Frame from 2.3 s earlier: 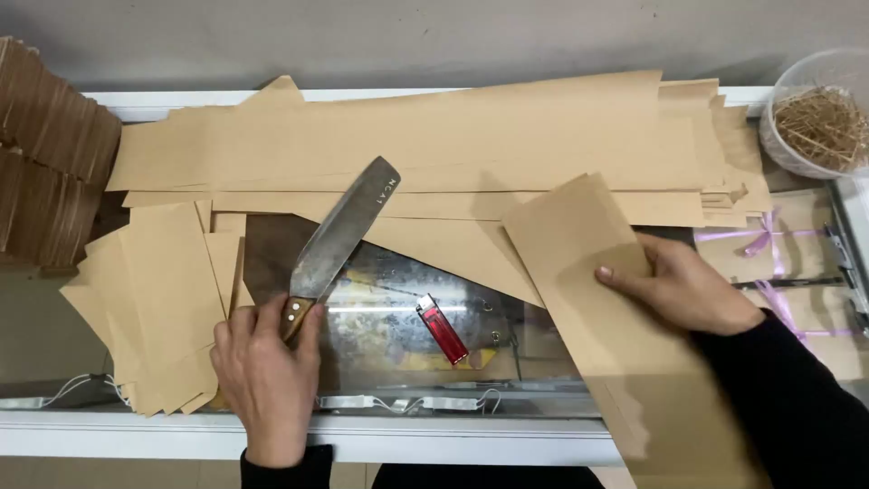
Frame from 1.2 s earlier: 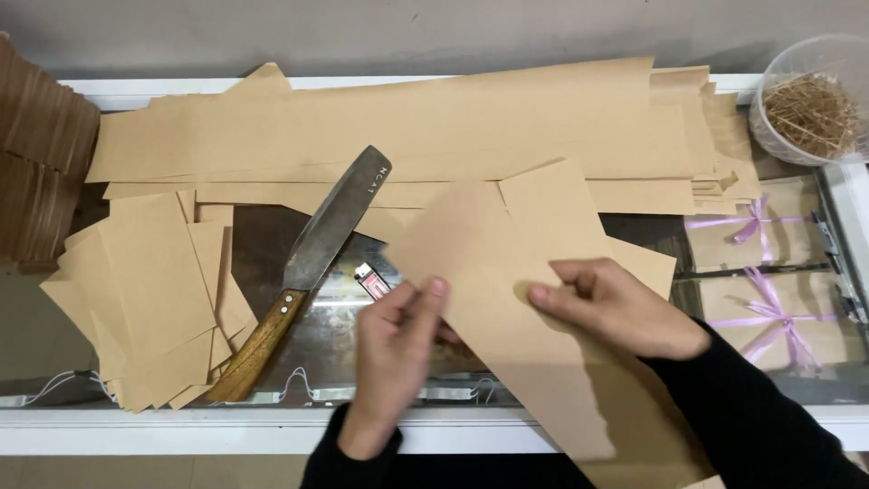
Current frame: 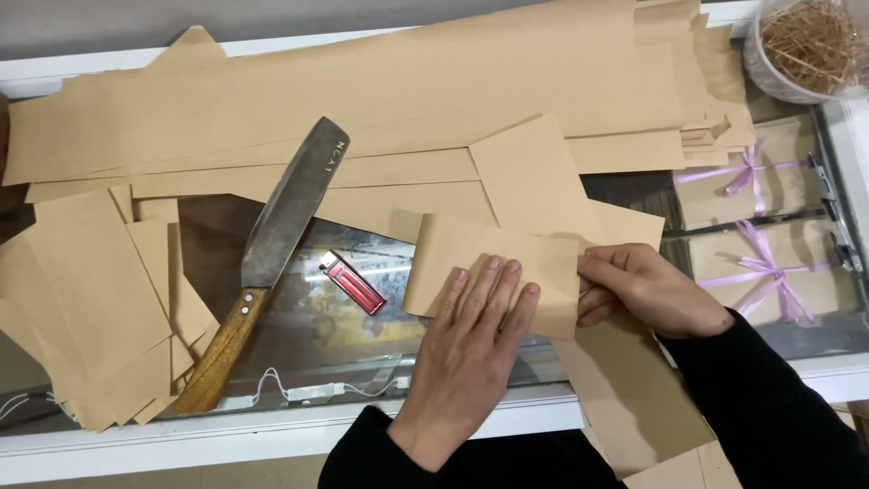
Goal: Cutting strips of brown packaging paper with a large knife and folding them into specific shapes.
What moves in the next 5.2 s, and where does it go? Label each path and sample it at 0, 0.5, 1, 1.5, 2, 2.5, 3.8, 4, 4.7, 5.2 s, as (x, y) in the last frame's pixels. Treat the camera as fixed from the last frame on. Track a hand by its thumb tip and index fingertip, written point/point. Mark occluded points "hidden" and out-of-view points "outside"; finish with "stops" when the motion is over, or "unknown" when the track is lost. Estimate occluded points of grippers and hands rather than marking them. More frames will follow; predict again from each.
red lighter: (354, 284) (354, 284) (354, 284) (354, 284) (354, 284) (354, 284) (358, 271) (373, 269) (417, 236) (419, 203)
left hand: (498, 326)/(534, 284) (500, 319)/(490, 262) (444, 306)/(440, 251) (444, 304)/(441, 251) (442, 303)/(441, 251) (464, 311)/(456, 254) (367, 284)/(323, 230) (378, 283)/(355, 237) (424, 244)/(423, 226) (420, 212)/(420, 195)
right hand: (574, 257)/(564, 289) (563, 273)/(587, 296) (567, 275)/(588, 297) (567, 276)/(592, 298) (566, 276)/(586, 299) (578, 262)/(611, 289) (463, 296)/(452, 253) (458, 303)/(450, 256) (443, 308)/(450, 261) (445, 309)/(447, 263)

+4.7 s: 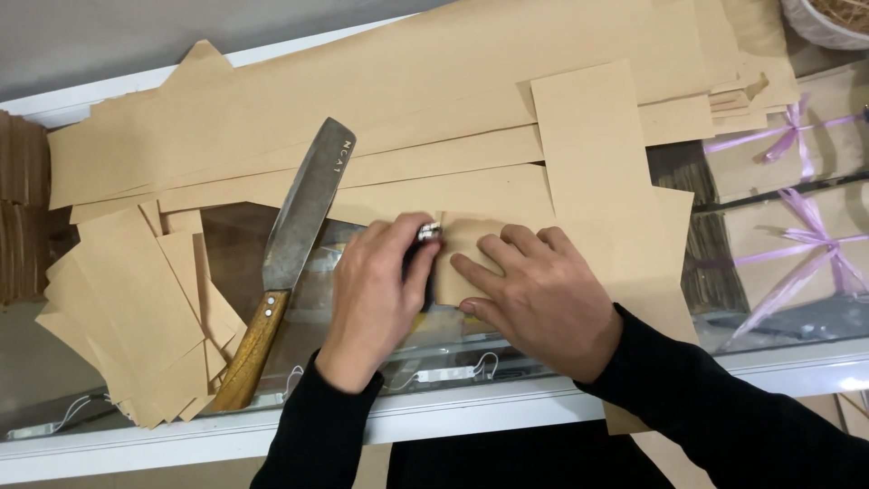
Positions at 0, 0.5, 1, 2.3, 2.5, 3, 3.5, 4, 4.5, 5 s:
red lighter: (425, 238) (425, 203) (427, 244) (403, 274) (419, 241) (423, 229) (392, 314) (384, 328) stops
brown paper strip: (520, 266) (519, 267) (517, 265) (518, 267) (517, 266) (518, 267) (516, 258) (526, 248) (494, 284) (546, 277)
left hand: (434, 245)/(432, 226) (429, 212)/(427, 195) (430, 252)/(429, 241) (413, 281)/(418, 262) (427, 246)/(430, 234) (434, 235)/(433, 228) (414, 329)/(382, 261) (393, 318)/(355, 260) (414, 286)/(424, 298) (351, 287)/(333, 268)
right hand: (460, 306)/(463, 259) (461, 307)/(460, 261) (457, 307)/(454, 256) (463, 307)/(456, 261) (464, 306)/(455, 259) (466, 307)/(457, 262) (495, 288)/(484, 237) (527, 275)/(543, 203) (542, 285)/(541, 287) (555, 275)/(547, 291)

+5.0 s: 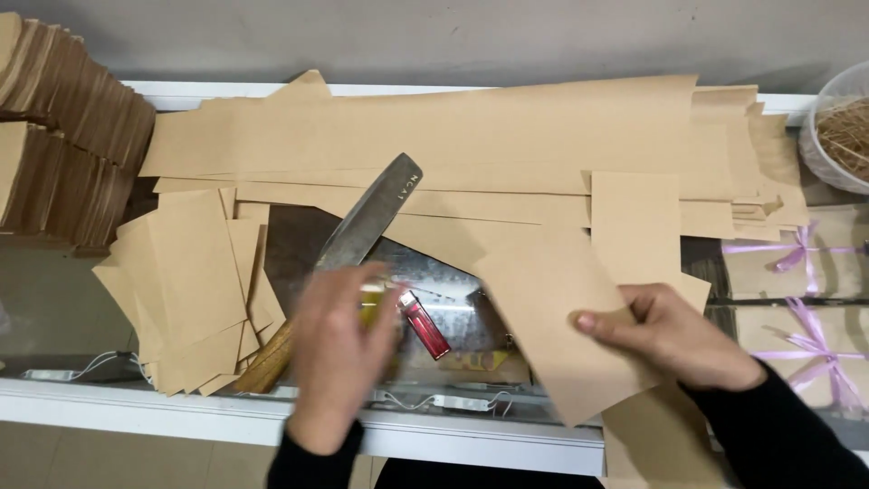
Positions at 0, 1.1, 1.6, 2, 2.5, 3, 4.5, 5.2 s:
large knife with wooden handle: (334, 261) (414, 302) (411, 306) (413, 306) (464, 302) (480, 297) (448, 307) (469, 308)
brown paper strip: (570, 323) (642, 305) (639, 306) (641, 307) (603, 315) (599, 325) (619, 328) (598, 331)
left hand: (404, 290)/(389, 272) (401, 346)/(376, 311) (402, 348)/(374, 315) (402, 349)/(376, 315) (455, 337)/(429, 306) (466, 330)/(439, 295) (438, 343)/(412, 304) (455, 345)/(432, 304)
right hand: (580, 322)/(568, 337) (655, 300)/(644, 318) (652, 300)/(636, 313) (653, 302)/(637, 311) (607, 313)/(607, 335) (609, 322)/(604, 342) (630, 323)/(621, 340) (605, 331)/(615, 358)

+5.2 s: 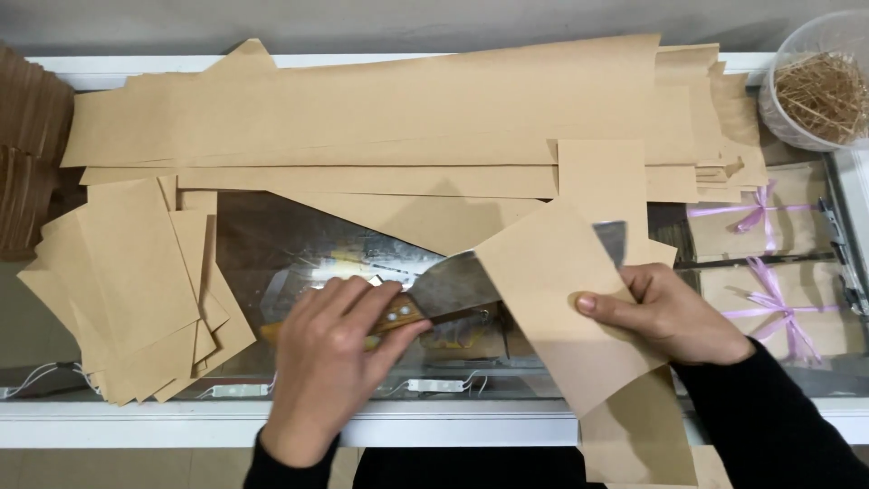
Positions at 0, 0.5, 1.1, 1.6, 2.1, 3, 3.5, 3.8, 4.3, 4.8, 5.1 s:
large knife with wooden handle: (439, 289) (419, 289) (417, 290) (405, 289) (418, 289) (450, 292) (429, 292) (446, 290) (456, 291) (454, 292) (418, 290)
brown paper strip: (570, 304) (588, 304) (584, 304) (594, 304) (588, 308) (563, 316) (577, 313) (567, 318) (559, 326) (560, 327) (584, 323)
left hand: (425, 329)/(400, 289) (409, 329)/(381, 289) (406, 331)/(381, 292) (397, 329)/(369, 291) (406, 328)/(379, 290) (437, 327)/(411, 286) (416, 328)/(389, 291) (428, 327)/(402, 286) (440, 324)/(415, 282) (440, 329)/(414, 288) (406, 331)/(380, 289)
right hand: (577, 303)/(587, 329) (596, 300)/(598, 324) (593, 300)/(602, 323) (603, 299)/(607, 323) (598, 303)/(607, 329) (567, 312)/(631, 327) (584, 310)/(623, 333) (577, 318)/(597, 342) (565, 320)/(611, 338) (567, 322)/(579, 340) (592, 314)/(648, 330)

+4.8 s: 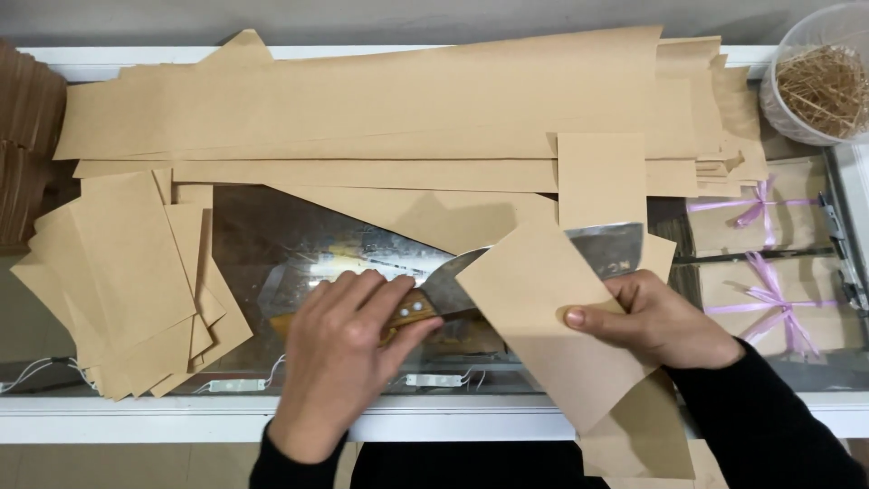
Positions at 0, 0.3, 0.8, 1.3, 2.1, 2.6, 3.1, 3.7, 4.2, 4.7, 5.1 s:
large knife with wooden handle: (452, 287) (415, 285) (429, 286) (447, 285) (404, 288) (408, 287) (424, 286) (417, 287) (423, 284) (404, 271) (314, 250)
brown paper strip: (558, 322) (582, 318) (570, 323) (558, 329) (575, 324) (570, 327) (560, 330) (559, 331) (561, 333) (560, 336) (544, 298)
left hand: (438, 324)/(412, 282) (404, 326)/(377, 283) (417, 323)/(390, 283) (433, 322)/(407, 280) (395, 328)/(367, 287) (398, 329)/(371, 286) (411, 324)/(385, 282) (405, 326)/(380, 283) (411, 326)/(386, 286) (394, 309)/(370, 277) (321, 288)/(284, 268)
right hand: (566, 317)/(577, 335) (590, 309)/(646, 325) (580, 318)/(607, 337) (566, 325)/(577, 342) (584, 321)/(616, 339) (581, 324)/(605, 340) (571, 329)/(579, 346) (569, 329)/(585, 349) (572, 333)/(580, 352) (568, 336)/(570, 356) (564, 307)/(616, 322)

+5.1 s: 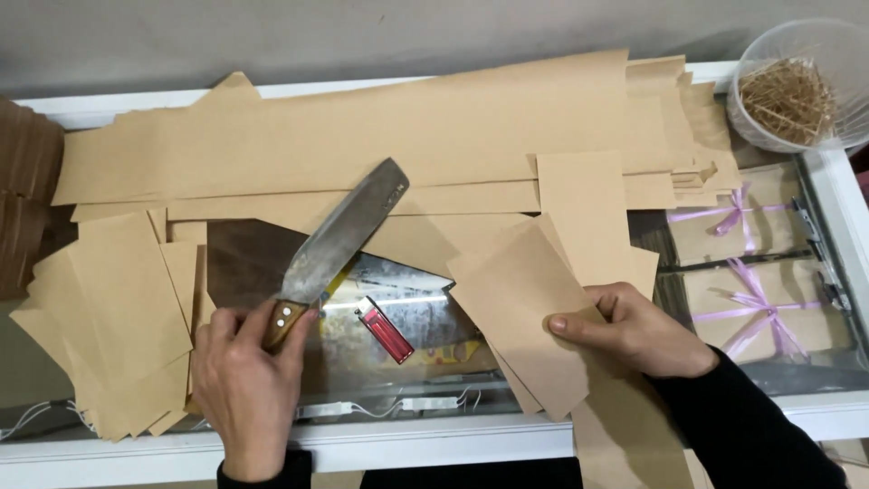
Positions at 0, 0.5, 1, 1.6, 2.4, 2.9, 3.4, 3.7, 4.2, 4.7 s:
brown paper strip: (532, 315) (510, 298) (411, 271) (156, 309) stops
brown paper strip: (606, 319) (606, 319) (606, 319) (606, 319) (554, 280) (641, 284) (537, 276) (499, 264) (535, 276) (533, 291)
left hand: (312, 318)/(274, 300) (350, 323)/(315, 283) (356, 341)/(283, 278) (97, 409)/outside (524, 421)/(544, 375) (693, 452)/(679, 380) (517, 307)/(524, 318) (391, 267)/(389, 275) (518, 314)/(536, 262) (549, 341)/(566, 288)
right hand: (549, 324)/(600, 336) (531, 296)/(525, 332) (520, 305)/(483, 292) (593, 276)/(577, 266) (610, 312)/(596, 262) (684, 338)/(652, 300) (660, 299)/(631, 293) (636, 288)/(627, 291) (595, 292)/(603, 305) (609, 275)/(598, 317)

